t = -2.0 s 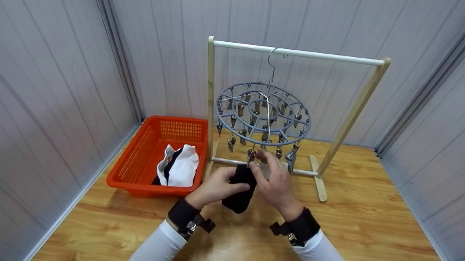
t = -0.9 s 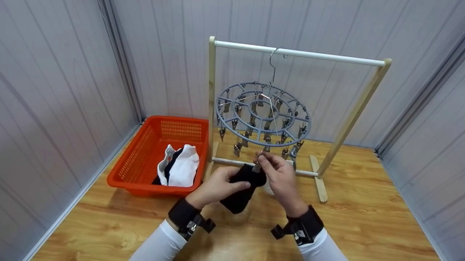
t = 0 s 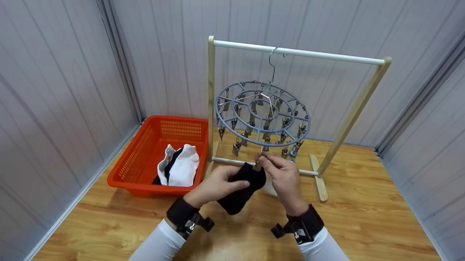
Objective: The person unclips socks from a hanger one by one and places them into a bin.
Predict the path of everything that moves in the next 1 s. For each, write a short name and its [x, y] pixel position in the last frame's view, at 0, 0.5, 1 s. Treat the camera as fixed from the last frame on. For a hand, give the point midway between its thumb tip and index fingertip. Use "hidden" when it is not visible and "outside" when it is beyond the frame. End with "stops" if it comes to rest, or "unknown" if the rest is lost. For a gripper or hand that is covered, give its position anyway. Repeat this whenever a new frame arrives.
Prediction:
black sock: [242, 189] [237, 192] [227, 186]
left hand: [247, 179] [245, 184] [234, 178]

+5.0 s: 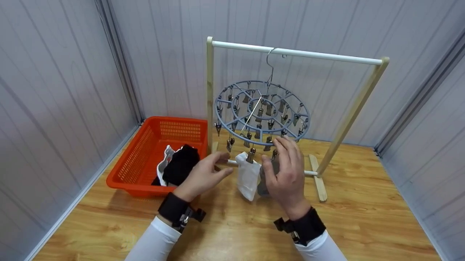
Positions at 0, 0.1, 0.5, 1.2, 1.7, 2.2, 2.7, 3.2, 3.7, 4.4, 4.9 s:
white sock: [248, 176] [248, 176] [247, 177] [244, 180] [240, 184] [241, 185] [243, 188] stops
left hand: [229, 161] [232, 162] [236, 163] [239, 170] [241, 173] [244, 174] [246, 177] stops
right hand: [267, 147] [266, 147] [263, 149] [263, 149] [265, 150] [260, 155] [255, 153] stops

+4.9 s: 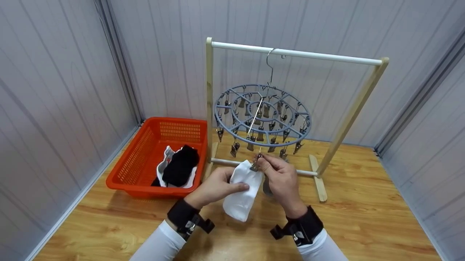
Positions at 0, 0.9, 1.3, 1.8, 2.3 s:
white sock: [243, 191] [241, 192] [239, 191] [234, 188] [224, 184]
left hand: [246, 182] [245, 182] [243, 182] [238, 179] [228, 175]
right hand: [255, 156] [258, 154] [260, 152] [264, 151] [276, 148]

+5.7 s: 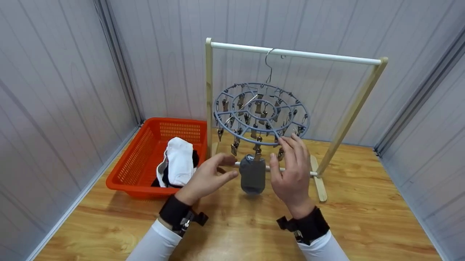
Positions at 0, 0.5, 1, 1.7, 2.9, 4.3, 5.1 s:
gray sock: [252, 175] [244, 178] [243, 180] [246, 185] [250, 190] [250, 191] [243, 193]
left hand: [235, 164] [239, 168] [241, 171] [245, 176] [251, 182] [251, 185] [245, 184]
right hand: [275, 145] [267, 149] [265, 150] [262, 155] [259, 152] [260, 154] [265, 150]

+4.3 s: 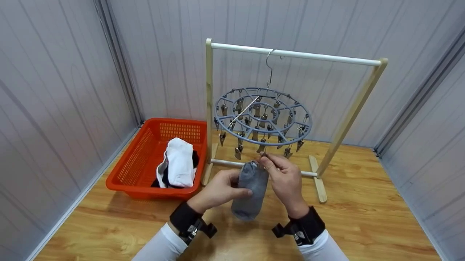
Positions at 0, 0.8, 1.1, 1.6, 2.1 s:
gray sock: [250, 191] [243, 193] [240, 190] [233, 182] [214, 165]
left hand: [251, 185] [245, 184] [242, 181] [234, 172] [215, 152]
right hand: [259, 155] [264, 151] [266, 150] [283, 145] [283, 142]

